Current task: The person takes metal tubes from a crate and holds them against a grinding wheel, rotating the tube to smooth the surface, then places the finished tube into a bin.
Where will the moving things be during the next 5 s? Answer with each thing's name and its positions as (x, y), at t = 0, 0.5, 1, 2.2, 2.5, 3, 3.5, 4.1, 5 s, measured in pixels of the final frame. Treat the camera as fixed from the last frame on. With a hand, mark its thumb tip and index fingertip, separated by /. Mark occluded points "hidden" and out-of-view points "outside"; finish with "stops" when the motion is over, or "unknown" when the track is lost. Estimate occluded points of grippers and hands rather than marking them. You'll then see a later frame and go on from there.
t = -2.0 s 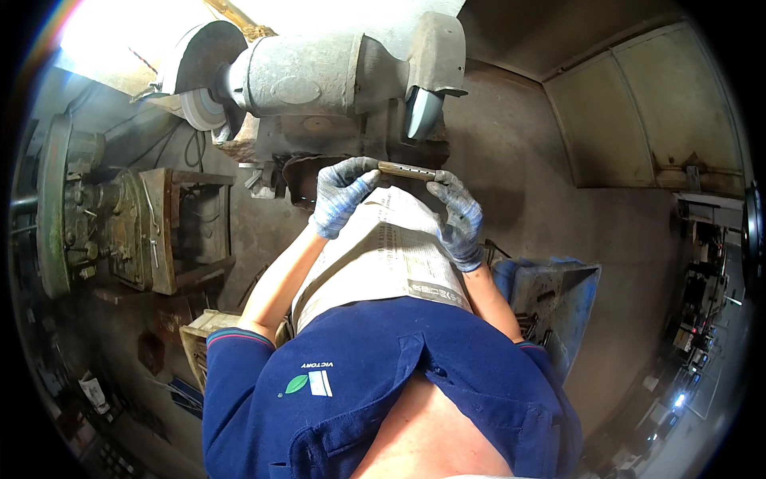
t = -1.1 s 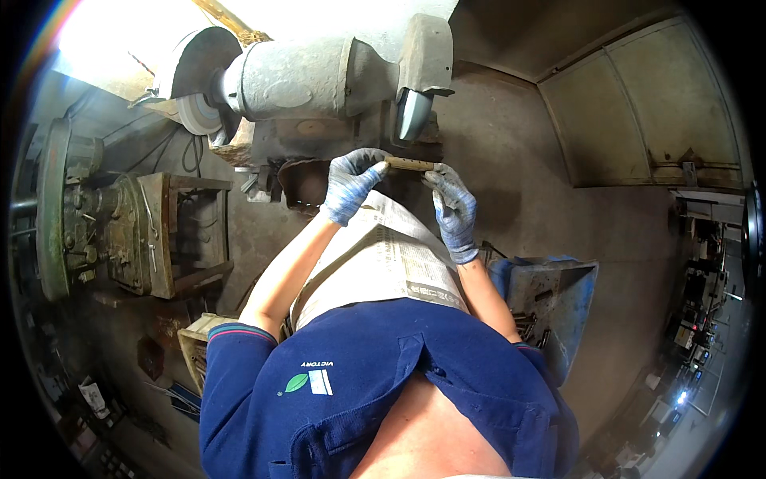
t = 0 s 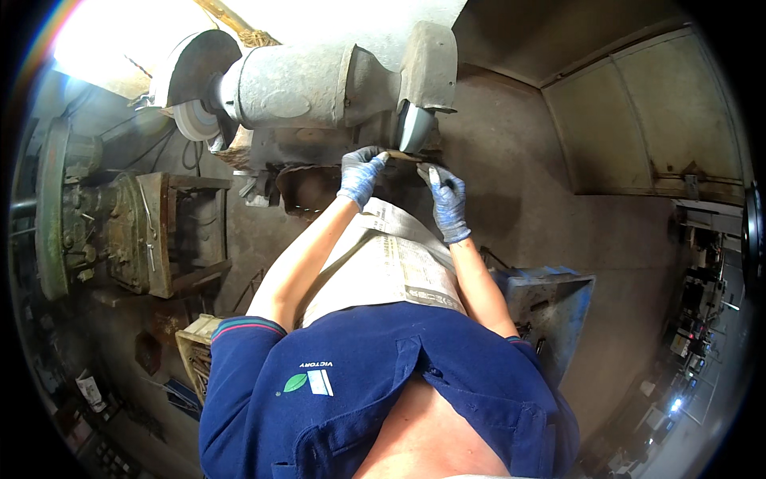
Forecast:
perforated metal tube: (403, 156) (388, 151) (418, 206) hidden hidden hidden hidden hidden hidden
perforated metal tube: hidden hidden hidden hidden hidden hidden (227, 285) (379, 218) (410, 161)
left hand: (388, 154)/(391, 155) (369, 150)/(372, 150) (385, 204)/(390, 196) (234, 283)/(235, 280) (207, 348)/(205, 347) (212, 341)/(210, 338) (210, 292)/(214, 291) (353, 214)/(353, 215) (390, 160)/(393, 157)
right hand: (429, 172)/(423, 166) (414, 167)/(405, 160) (423, 252)/(433, 224) (466, 257)/(467, 245) (448, 233)/(446, 223) (439, 232)/(438, 221) (361, 282)/(350, 263) (381, 258)/(394, 232) (432, 184)/(430, 170)

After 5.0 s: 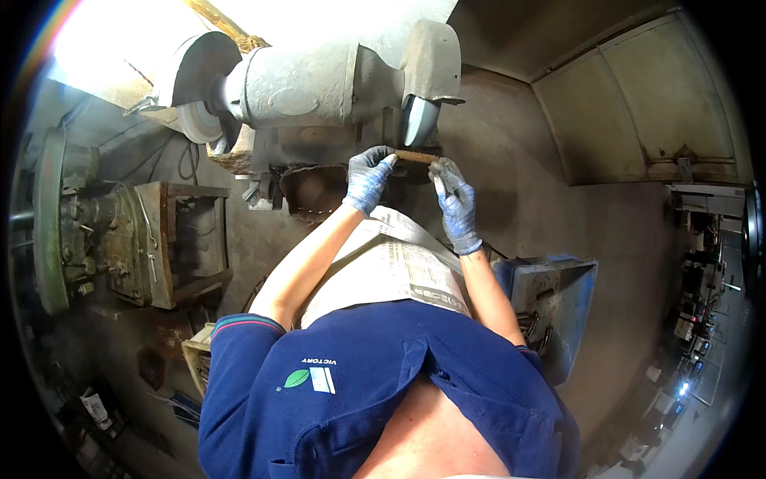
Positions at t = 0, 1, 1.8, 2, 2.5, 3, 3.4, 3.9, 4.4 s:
perforated metal tube: (415, 156) (418, 155) (399, 175) (403, 184) (413, 174) (420, 155) (406, 151) (414, 153) (394, 148)
left hand: (396, 156)/(398, 153) (402, 153)/(404, 152) (371, 176)/(374, 174) (378, 168)/(380, 179) (388, 175)/(391, 169) (404, 155)/(407, 154) (388, 149)/(391, 149) (397, 150)/(398, 150) (378, 145)/(380, 147)
right hand: (438, 177)/(435, 164) (441, 169)/(436, 165) (420, 207)/(421, 184) (422, 228)/(425, 196) (433, 203)/(432, 186) (446, 173)/(440, 165) (428, 167)/(425, 162) (438, 166)/(431, 164) (421, 162)/(414, 157)

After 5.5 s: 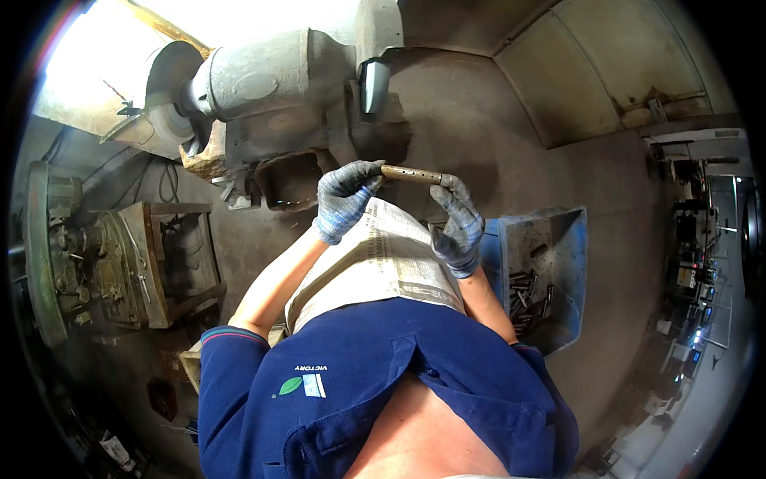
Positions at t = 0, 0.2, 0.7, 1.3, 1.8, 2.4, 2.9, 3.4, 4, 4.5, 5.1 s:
perforated metal tube: (412, 175) (442, 188) hidden hidden hidden hidden hidden hidden hidden hidden hidden
perforated metal tube: hidden hidden hidden hidden hidden hidden (229, 271) (352, 181) (376, 151) (376, 135) (378, 123)
left hand: (379, 182)/(382, 168) (408, 192)/(408, 182) (342, 192)/(342, 187) (225, 279)/(228, 278) (215, 377)/(214, 377) (222, 373)/(222, 374) (219, 291)/(220, 277) (329, 193)/(335, 178) (345, 155)/(349, 151) (353, 141)/(355, 138) (361, 123)/(365, 122)
right hand: (427, 224)/(436, 188) (458, 230)/(466, 203) (517, 276)/(525, 288) (427, 205)/(424, 199) (391, 195)/(386, 190) (393, 201)/(390, 196) (365, 205)/(353, 203) (375, 206)/(377, 181) (396, 174)/(393, 160) (396, 158)/(393, 143) (406, 136)/(399, 129)

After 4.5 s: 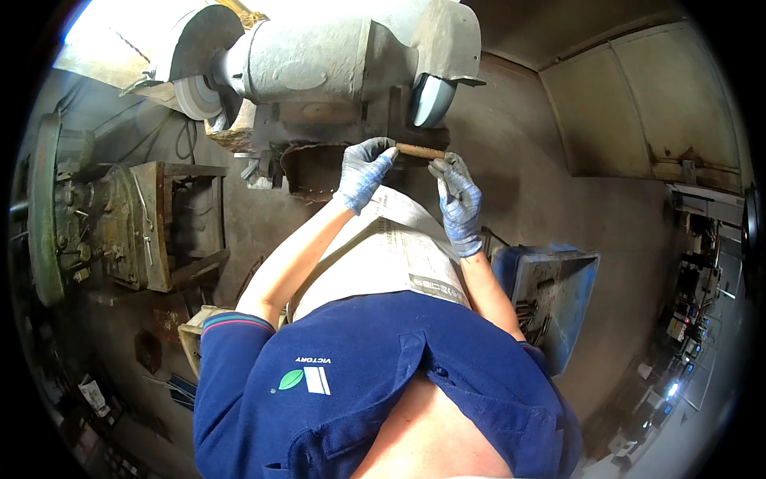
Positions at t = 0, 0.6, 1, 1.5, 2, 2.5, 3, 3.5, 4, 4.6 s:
perforated metal tube: (420, 151) (423, 135) (408, 131) (406, 130) (409, 155) (421, 158) (429, 140) (404, 128) (428, 132) (397, 126)
left hand: (394, 151)/(397, 148) (405, 132)/(409, 131) (392, 130)/(395, 130) (390, 128)/(393, 128) (377, 153)/(380, 154) (395, 157)/(396, 154) (408, 139)/(410, 138) (387, 126)/(389, 126) (408, 127)/(411, 129) (376, 127)/(378, 125)
right hand: (436, 180)/(436, 164) (449, 156)/(443, 147) (435, 149)/(428, 142) (430, 148)/(425, 140) (426, 190)/(432, 165) (446, 189)/(439, 171) (449, 159)/(446, 152) (430, 145)/(423, 138) (452, 144)/(442, 143) (428, 142)/(417, 135)

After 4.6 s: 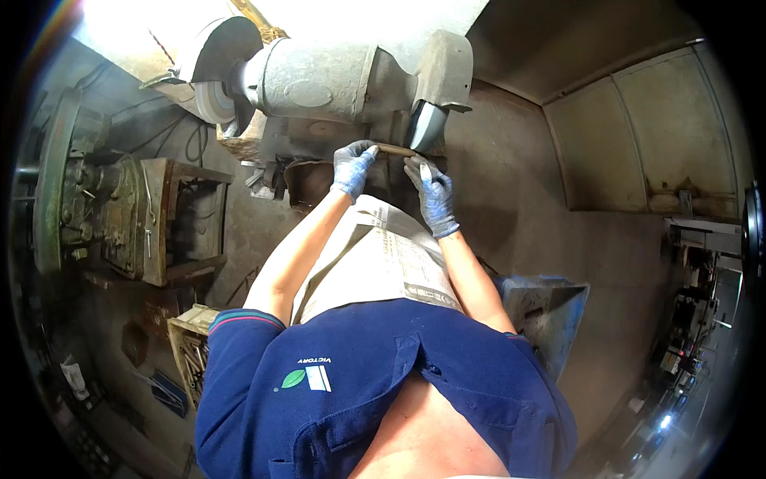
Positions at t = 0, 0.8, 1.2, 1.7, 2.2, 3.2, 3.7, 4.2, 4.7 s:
perforated metal tube: (396, 150) (430, 218) (415, 165) (417, 156) (400, 159) hidden hidden hidden hidden
left hand: (376, 149)/(378, 148) (400, 216)/(404, 205) (395, 162)/(397, 160) (402, 152)/(403, 151) (380, 156)/(381, 152) (318, 219)/(320, 218) (198, 345)/(200, 342) (202, 331)/(202, 333) (188, 345)/(188, 346)
right hand: (423, 167)/(414, 159) (440, 254)/(447, 235) (431, 184)/(430, 175) (435, 173)/(433, 166) (415, 185)/(417, 170) (527, 305)/(532, 300) (426, 237)/(421, 231) (404, 229)/(401, 222) (423, 235)/(421, 228)

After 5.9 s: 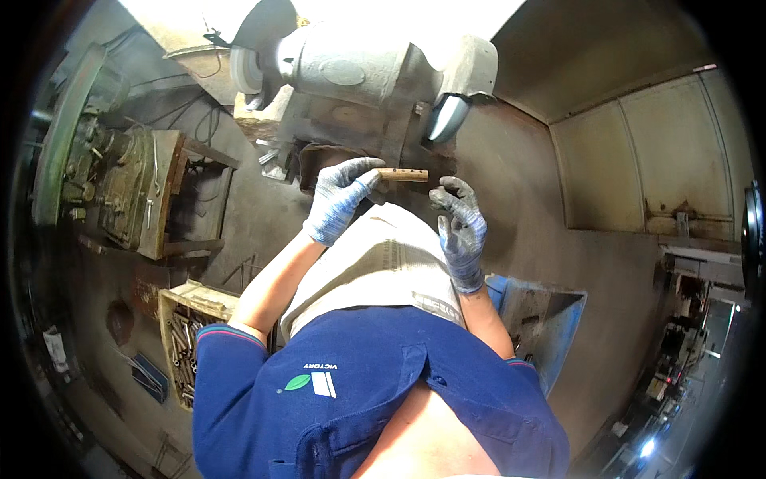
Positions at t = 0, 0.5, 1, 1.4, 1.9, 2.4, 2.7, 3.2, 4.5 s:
perforated metal tube: (402, 175) (419, 182) (432, 164) (439, 152) (430, 151) (426, 149) (434, 153) (413, 145) (440, 153)
left hand: (377, 176)/(382, 166) (398, 177)/(405, 171) (408, 159)/(411, 154) (420, 150)/(422, 146) (415, 148)/(417, 147) (410, 148)/(412, 149) (421, 147)/(423, 149) (391, 145)/(394, 141) (425, 151)/(428, 150)
right hand: (429, 212)/(431, 192) (438, 206)/(434, 193) (456, 186)/(446, 178) (461, 172)/(454, 163) (454, 167)/(446, 162) (453, 162)/(442, 160) (462, 164)/(450, 165) (439, 164)/(429, 158) (459, 173)/(456, 167)

